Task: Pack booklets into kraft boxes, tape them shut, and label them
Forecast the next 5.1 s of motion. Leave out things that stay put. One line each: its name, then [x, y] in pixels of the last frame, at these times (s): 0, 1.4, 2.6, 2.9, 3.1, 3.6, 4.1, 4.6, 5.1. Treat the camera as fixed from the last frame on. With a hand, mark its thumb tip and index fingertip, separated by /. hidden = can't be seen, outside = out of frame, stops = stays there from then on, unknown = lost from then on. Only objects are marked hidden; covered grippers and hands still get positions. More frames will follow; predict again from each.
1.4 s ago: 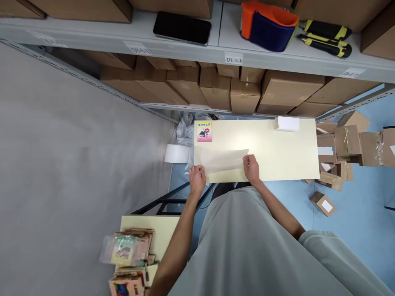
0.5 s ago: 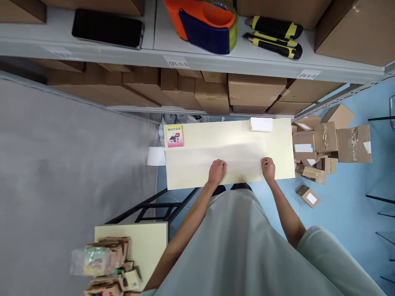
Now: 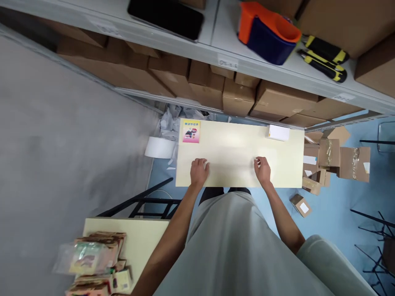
yellow and pink booklet: [191, 132] [193, 133] [258, 166] [265, 165] [265, 165] [265, 164] [267, 164] [253, 163] [252, 164]
translucent white foam wrap: [228, 164] [239, 164] [244, 164] [244, 164] [244, 164] [248, 162] [257, 160] [246, 161] [246, 160]
left hand: [208, 163]/[208, 162] [175, 155]/[175, 154] [251, 172]/[252, 172] [257, 172]/[259, 170] [258, 171]/[259, 167] [258, 175]/[260, 169] [260, 177]/[262, 170] [253, 169]/[252, 167] [249, 167]/[249, 165]
right hand: [255, 160]/[255, 160] [194, 145]/[198, 142] [264, 170]/[264, 171] [272, 169]/[272, 168] [274, 169]/[274, 168] [272, 167]/[272, 166] [273, 166]/[274, 165] [261, 168]/[259, 167] [257, 166]/[260, 164]

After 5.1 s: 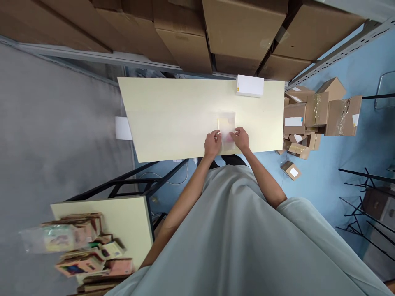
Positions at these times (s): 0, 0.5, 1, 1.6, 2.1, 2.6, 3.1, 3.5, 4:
yellow and pink booklet: [226, 132] [227, 130] [223, 128] [209, 131] [209, 132] [203, 131] [192, 134] [189, 133] [202, 133]
translucent white foam wrap: [226, 132] [228, 130] [226, 128] [213, 132] [214, 133] [215, 133] [207, 136] [202, 135] [209, 135]
left hand: [219, 134]/[220, 132] [221, 136]/[220, 137] [219, 137]/[218, 131] [204, 131]/[201, 138] [198, 133]/[200, 131] [195, 134]/[198, 130] [179, 136]/[182, 133] [178, 137]/[179, 130] [195, 138]/[195, 130]
right hand: [231, 133]/[234, 131] [232, 132]/[234, 131] [227, 133]/[228, 131] [212, 136]/[211, 131] [214, 134]/[215, 134] [201, 136]/[202, 134] [194, 138]/[197, 134] [189, 134]/[194, 135] [204, 133]/[209, 134]

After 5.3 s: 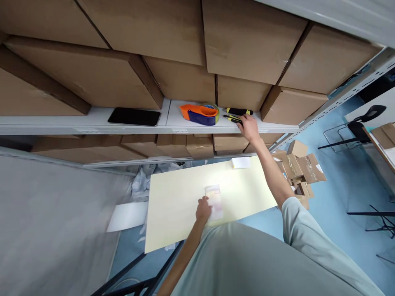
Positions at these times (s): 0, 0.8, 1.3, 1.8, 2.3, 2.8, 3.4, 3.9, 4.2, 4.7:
translucent white foam wrap: [214, 202] [215, 198] [217, 195] [218, 194] [219, 200] [217, 202] [214, 202] stops
black and yellow utility knife: [235, 119] [207, 208] [202, 197] [202, 202] [205, 226] [207, 244] [229, 190] [234, 119] [234, 116] [238, 120]
left hand: [209, 206]/[208, 200] [193, 197]/[194, 194] [197, 191]/[194, 193] [199, 190]/[195, 192] [199, 187]/[197, 190] [200, 188]/[197, 191] [194, 209]/[196, 203] [197, 211]/[198, 208] [199, 216]/[200, 209] [201, 222]/[203, 209]
right hand: [238, 123]/[238, 117] [208, 214]/[210, 205] [207, 204]/[206, 195] [207, 207]/[205, 200] [210, 234]/[208, 224] [212, 251]/[211, 238] [231, 195]/[230, 187] [240, 124]/[237, 121] [237, 122]/[235, 119] [224, 201]/[228, 196]

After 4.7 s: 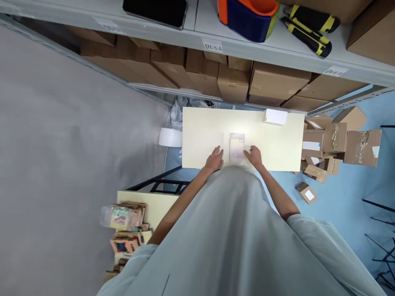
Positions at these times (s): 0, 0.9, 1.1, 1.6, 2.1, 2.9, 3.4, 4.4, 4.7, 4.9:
yellow and pink booklet: [237, 147] [224, 142] [217, 141] [197, 138] [191, 128] [191, 124] stops
translucent white foam wrap: [236, 147] [219, 142] [212, 141] [192, 139] [189, 128] [189, 124] stops
right hand: [245, 150]/[249, 147] [222, 144]/[231, 145] [210, 143]/[224, 143] [193, 139]/[207, 139] [194, 134]/[196, 128] [196, 147]/[198, 143] [174, 191]/[180, 182] outside/[156, 293] [156, 295]/[154, 288] [154, 294]/[154, 289]

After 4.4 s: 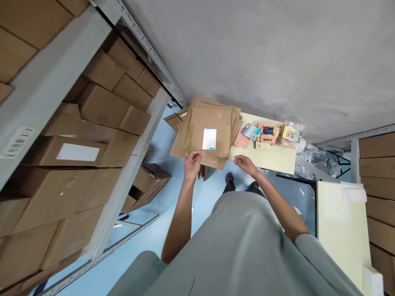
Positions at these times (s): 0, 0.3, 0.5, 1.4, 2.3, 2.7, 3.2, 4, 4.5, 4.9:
kraft box with white label: [210, 136] [209, 136] [209, 136] [249, 137] [364, 244] [373, 254] [369, 249] [367, 251] [370, 252] [370, 253]
left hand: [201, 154]/[201, 153] [194, 152]/[191, 149] [194, 152]/[190, 149] [221, 148]/[221, 146] [375, 230]/[368, 226] [383, 235]/[378, 236] [381, 232]/[377, 229] [374, 235]/[372, 232] [373, 237]/[371, 234] [367, 243]/[372, 238]
right hand: [234, 161]/[233, 159] [225, 154]/[227, 150] [225, 152]/[226, 151] [260, 168]/[260, 171] [387, 294]/[379, 286] [393, 295]/[376, 286] [376, 279]/[371, 282] [384, 281]/[387, 282] outside/[384, 276] outside/[387, 274]

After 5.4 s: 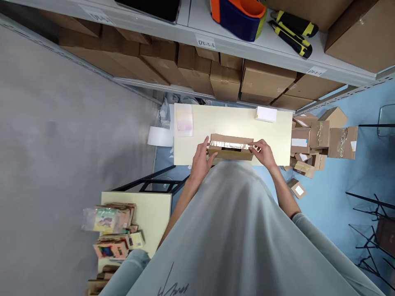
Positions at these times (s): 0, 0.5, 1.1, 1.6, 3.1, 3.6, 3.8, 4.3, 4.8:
orange and blue tape dispenser: [239, 16] [239, 16] [239, 16] [239, 16] [235, 10] [242, 140] [242, 144] [243, 148] [243, 148]
left hand: [216, 153]/[212, 139] [217, 144]/[211, 137] [219, 141]/[216, 135] unknown
right hand: [249, 145]/[248, 146] [248, 146]/[247, 141] [251, 144]/[250, 140] [250, 144]/[249, 140] [233, 36]/[242, 25] [243, 142]/[247, 145] [244, 148]/[247, 148] [245, 154]/[248, 152] [246, 155]/[248, 152]

